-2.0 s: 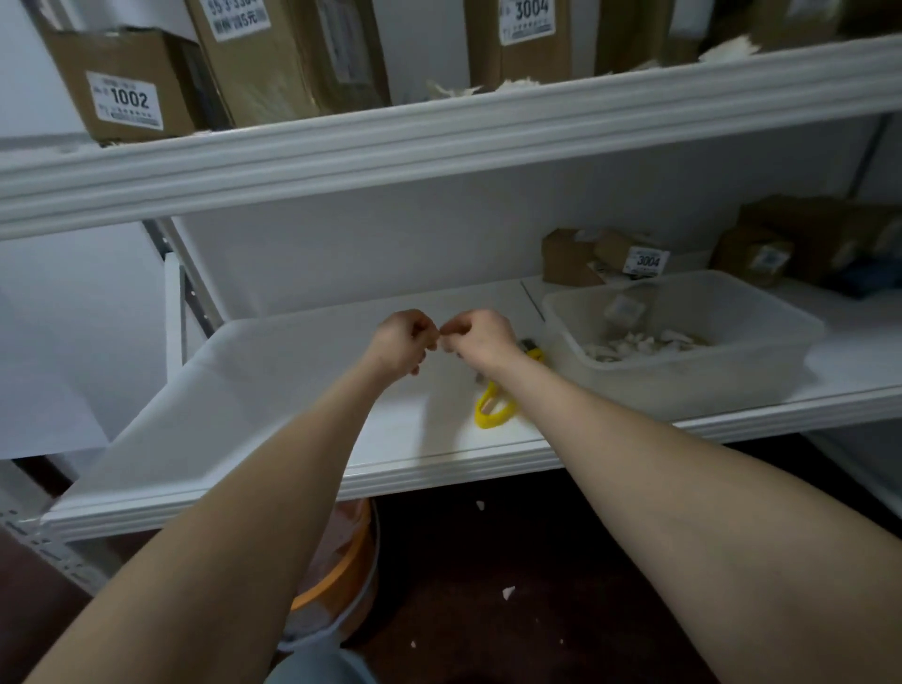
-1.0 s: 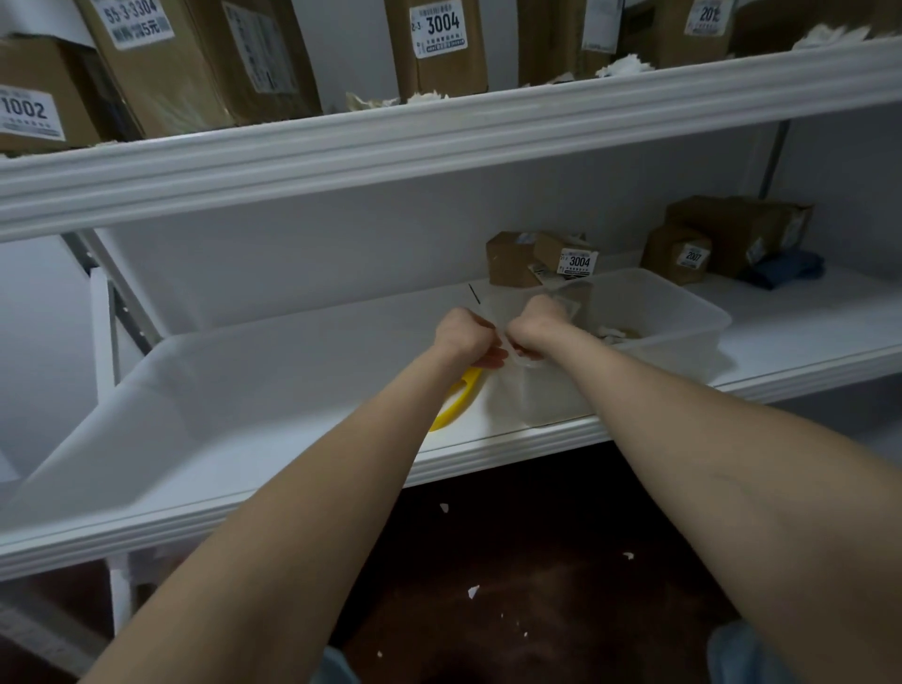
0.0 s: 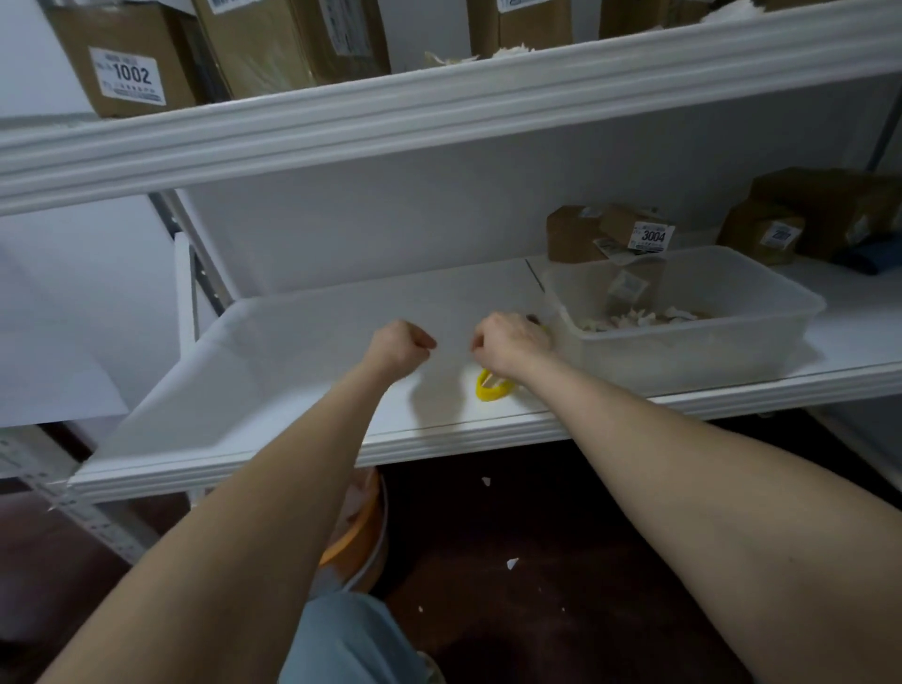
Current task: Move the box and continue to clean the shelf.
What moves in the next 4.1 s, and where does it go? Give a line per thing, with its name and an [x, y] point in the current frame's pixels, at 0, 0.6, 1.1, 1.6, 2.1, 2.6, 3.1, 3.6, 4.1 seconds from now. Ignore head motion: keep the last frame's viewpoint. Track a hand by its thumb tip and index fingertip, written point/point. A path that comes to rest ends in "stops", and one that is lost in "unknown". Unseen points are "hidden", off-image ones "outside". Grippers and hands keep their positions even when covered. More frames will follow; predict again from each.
left hand: [418, 352]/[432, 343] [351, 387]/[369, 382] [364, 392]/[378, 388] [379, 403]/[386, 399] [390, 399]/[392, 395] [389, 403]/[393, 399] [388, 401]/[394, 398] [381, 385]/[380, 392] [379, 383]/[387, 393]
right hand: [479, 347]/[474, 342] [500, 367]/[485, 362] [509, 368]/[499, 364] [442, 401]/[449, 408] [432, 400]/[430, 382] [432, 400]/[429, 382] [433, 399]/[430, 381] [430, 400]/[429, 383] [438, 398]/[429, 381]

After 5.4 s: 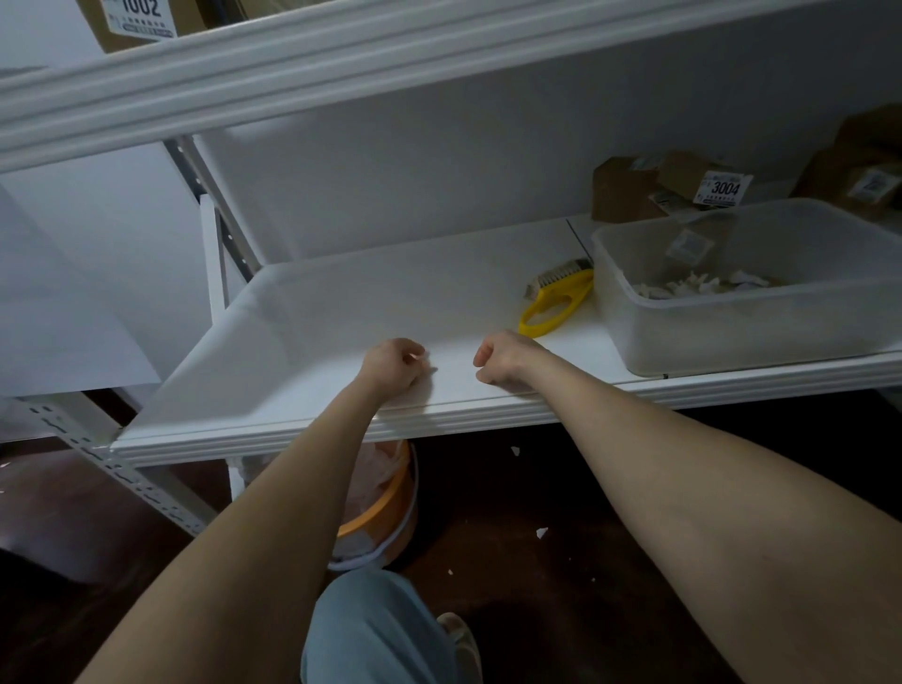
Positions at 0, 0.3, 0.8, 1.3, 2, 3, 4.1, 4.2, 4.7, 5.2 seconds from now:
left hand: [431, 362]/[420, 354] [427, 364]/[424, 366] [414, 358]/[415, 364] [464, 312]/[474, 315] [676, 241]/[666, 229] [632, 275]/[641, 276] [683, 294]/[663, 282] [685, 301]/[661, 284] [706, 291]/[688, 306] [773, 249]/[783, 241]
right hand: [493, 373]/[488, 364] [493, 372]/[487, 364] [493, 372]/[486, 363] [487, 304]/[490, 320] [696, 257]/[711, 264] [641, 300]/[652, 337] [719, 276]/[715, 275] [719, 280]/[714, 280] [687, 281]/[707, 275] [803, 248]/[791, 238]

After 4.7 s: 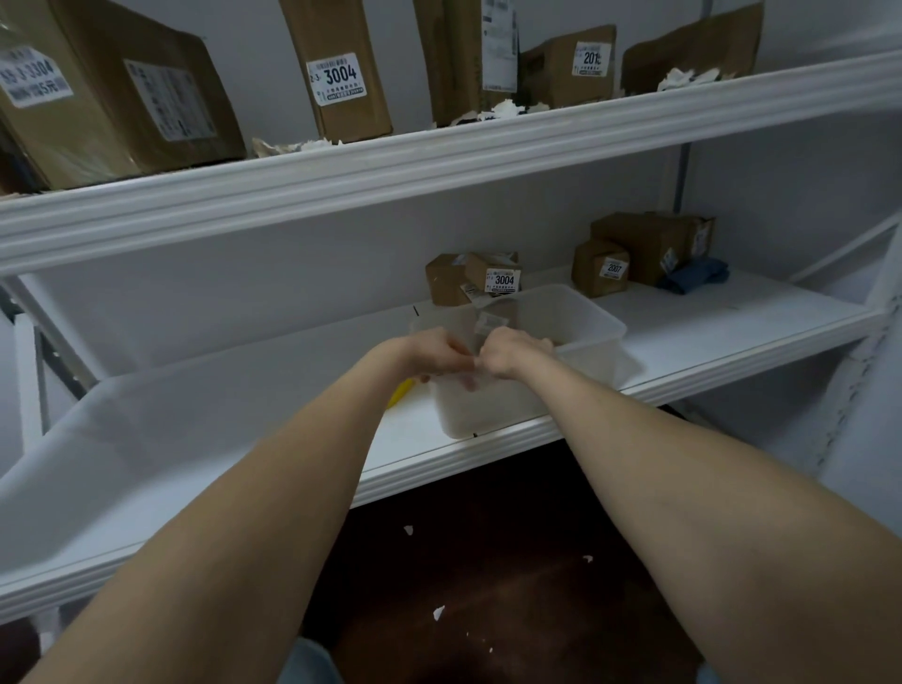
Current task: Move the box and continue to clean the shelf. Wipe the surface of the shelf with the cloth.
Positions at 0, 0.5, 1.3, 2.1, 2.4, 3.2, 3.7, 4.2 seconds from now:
translucent plastic box: [521, 358] [521, 358] [521, 358] [521, 358] [519, 359] [634, 317] [869, 332] outside
left hand: [478, 364]/[473, 376] [522, 327]/[525, 321] [578, 336]/[577, 339] [553, 317]/[544, 330] [454, 336]/[445, 333] [541, 344]/[538, 338] [720, 332]/[713, 325] [875, 425]/[868, 415]
right hand: [472, 356]/[491, 349] [535, 325]/[532, 317] [578, 330]/[593, 338] [610, 330]/[603, 352] [541, 335]/[554, 359] [666, 329]/[672, 333] unknown

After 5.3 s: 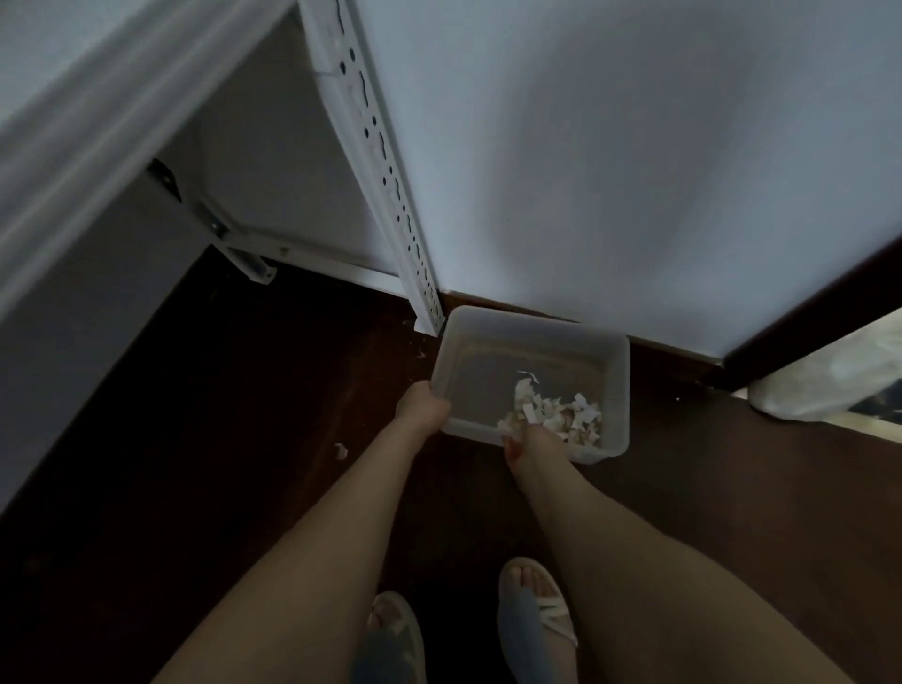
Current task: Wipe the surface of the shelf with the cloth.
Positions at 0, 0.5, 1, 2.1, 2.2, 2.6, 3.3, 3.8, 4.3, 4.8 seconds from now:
translucent plastic box: [533, 384] [523, 393] [262, 519] stops
left hand: [443, 404]/[443, 392] [459, 418]/[452, 402] [438, 403]/[424, 386] unknown

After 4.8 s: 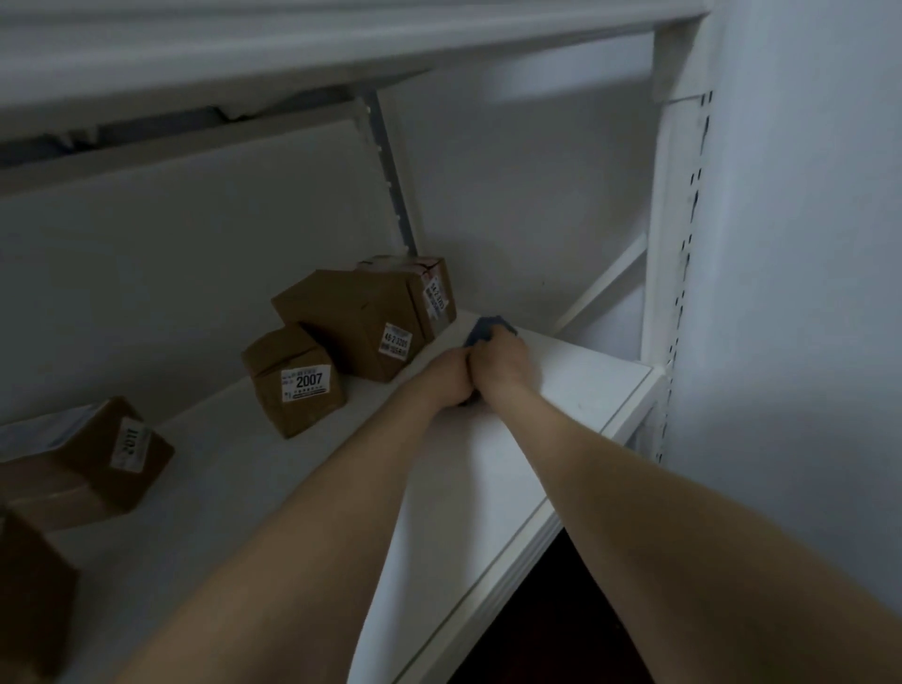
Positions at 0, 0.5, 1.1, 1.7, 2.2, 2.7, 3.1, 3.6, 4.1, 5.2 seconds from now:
blue cloth: [486, 346] [396, 443] [477, 393] [490, 381] [322, 453] [415, 432] [415, 433] [415, 434] [412, 432] [419, 436]
left hand: [470, 370]/[472, 368] [416, 458]/[405, 467] [411, 410]/[434, 400] [405, 407]/[417, 395] [351, 409]/[373, 398] [417, 422]/[419, 406] [418, 444]/[431, 413] [414, 444]/[434, 411] [418, 446]/[432, 412] [606, 551]/[623, 526]
right hand: [487, 345]/[483, 345] [394, 406]/[408, 412] [459, 413]/[482, 362] [482, 414]/[486, 394] [332, 480]/[344, 462] [486, 392]/[486, 376] [505, 408]/[506, 392] [508, 406]/[508, 405] [515, 388]/[517, 405] [660, 504]/[677, 510]

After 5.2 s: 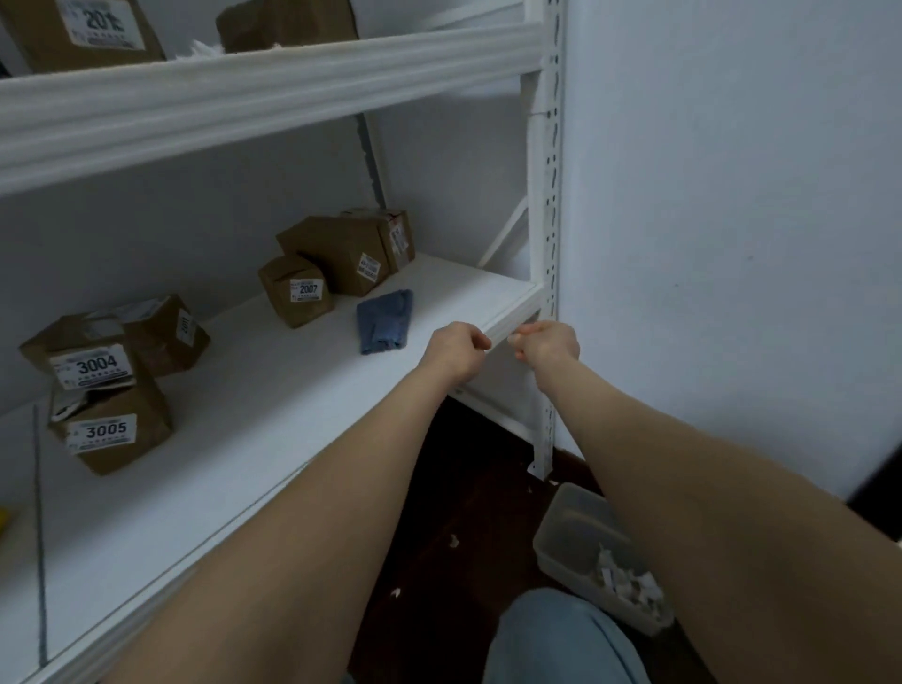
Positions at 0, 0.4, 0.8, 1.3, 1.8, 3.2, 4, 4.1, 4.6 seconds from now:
left hand: [476, 348]/[489, 343] [544, 450]/[548, 445] [543, 504]/[543, 499] [543, 545]/[539, 546] [539, 544]/[539, 543] [362, 342]/[384, 337] [244, 379]/[265, 372] [226, 388]/[251, 380] [272, 346]/[291, 340]
right hand: [513, 339]/[515, 333] [573, 442]/[572, 441] [583, 515]/[585, 517] [553, 547]/[554, 553] [542, 562]/[547, 566] [397, 338]/[402, 318] [299, 362]/[296, 341] [291, 370]/[285, 348] [340, 334]/[338, 315]

